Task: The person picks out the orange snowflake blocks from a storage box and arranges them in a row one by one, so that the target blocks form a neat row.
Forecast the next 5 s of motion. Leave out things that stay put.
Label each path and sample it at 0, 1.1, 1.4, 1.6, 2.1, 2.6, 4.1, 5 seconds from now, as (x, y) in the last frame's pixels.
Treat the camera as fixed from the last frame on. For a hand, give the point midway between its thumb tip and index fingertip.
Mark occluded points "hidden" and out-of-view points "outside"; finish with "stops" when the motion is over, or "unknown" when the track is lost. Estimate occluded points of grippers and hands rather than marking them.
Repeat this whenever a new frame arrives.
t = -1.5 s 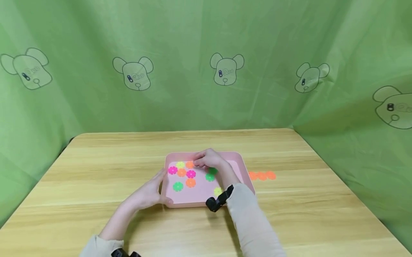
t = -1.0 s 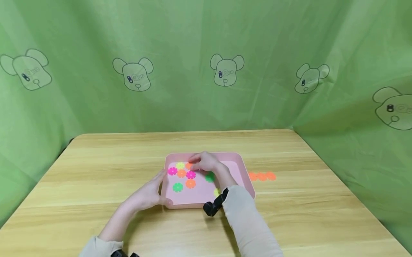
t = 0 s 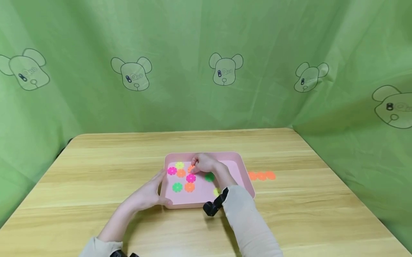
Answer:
orange snowflake block: (191, 168) (192, 168) (197, 163) (203, 160) (220, 155) (240, 155) (282, 172) (281, 175)
right hand: (202, 168) (203, 164) (208, 161) (214, 158) (231, 154) (250, 153) (292, 169) (290, 172)

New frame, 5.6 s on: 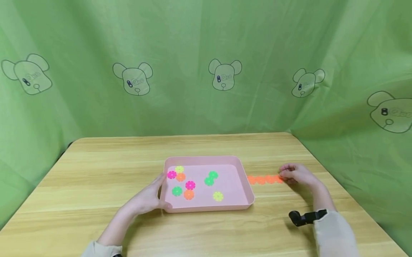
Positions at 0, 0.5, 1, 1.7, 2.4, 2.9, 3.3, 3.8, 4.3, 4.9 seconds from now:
right hand: (288, 171) (277, 161) (254, 156) (218, 163) (199, 171) (196, 174) (196, 183) (198, 189) stops

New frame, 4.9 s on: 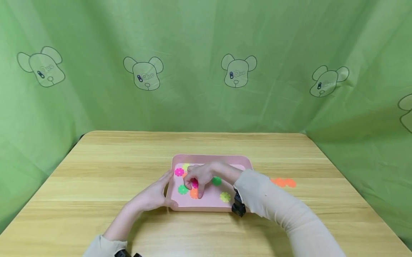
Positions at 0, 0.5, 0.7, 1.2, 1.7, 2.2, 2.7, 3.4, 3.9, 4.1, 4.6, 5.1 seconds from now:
orange snowflake block: (194, 193) (195, 192) (195, 192) (193, 186) (195, 177) (204, 168) (226, 163) (260, 162) (285, 167) (293, 169) (303, 177) (302, 180)
right hand: (206, 192) (207, 189) (207, 187) (205, 183) (208, 174) (217, 166) (238, 161) (271, 160) (295, 166) (303, 168) (313, 176) (311, 178)

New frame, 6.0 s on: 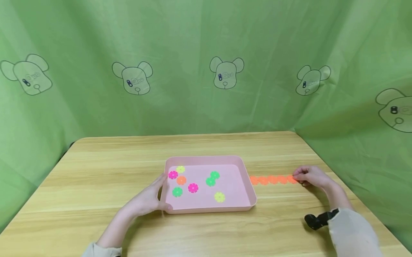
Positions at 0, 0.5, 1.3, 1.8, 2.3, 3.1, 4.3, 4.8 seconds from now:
right hand: (301, 176) (300, 172) (278, 150) (245, 147) (219, 151) (194, 169) (193, 179) (196, 176)

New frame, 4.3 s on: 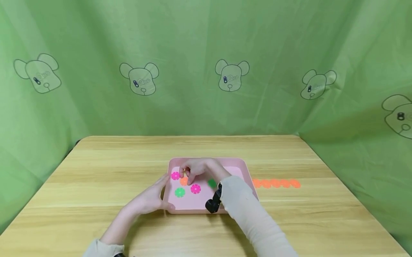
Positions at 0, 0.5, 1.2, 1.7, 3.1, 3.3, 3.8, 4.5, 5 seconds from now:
orange snowflake block: (184, 181) (186, 179) (185, 174) (190, 165) (249, 157) (261, 158) (283, 163) (307, 176) (306, 181)
right hand: (196, 180) (199, 177) (196, 172) (202, 162) (261, 154) (272, 156) (295, 161) (318, 175) (319, 179)

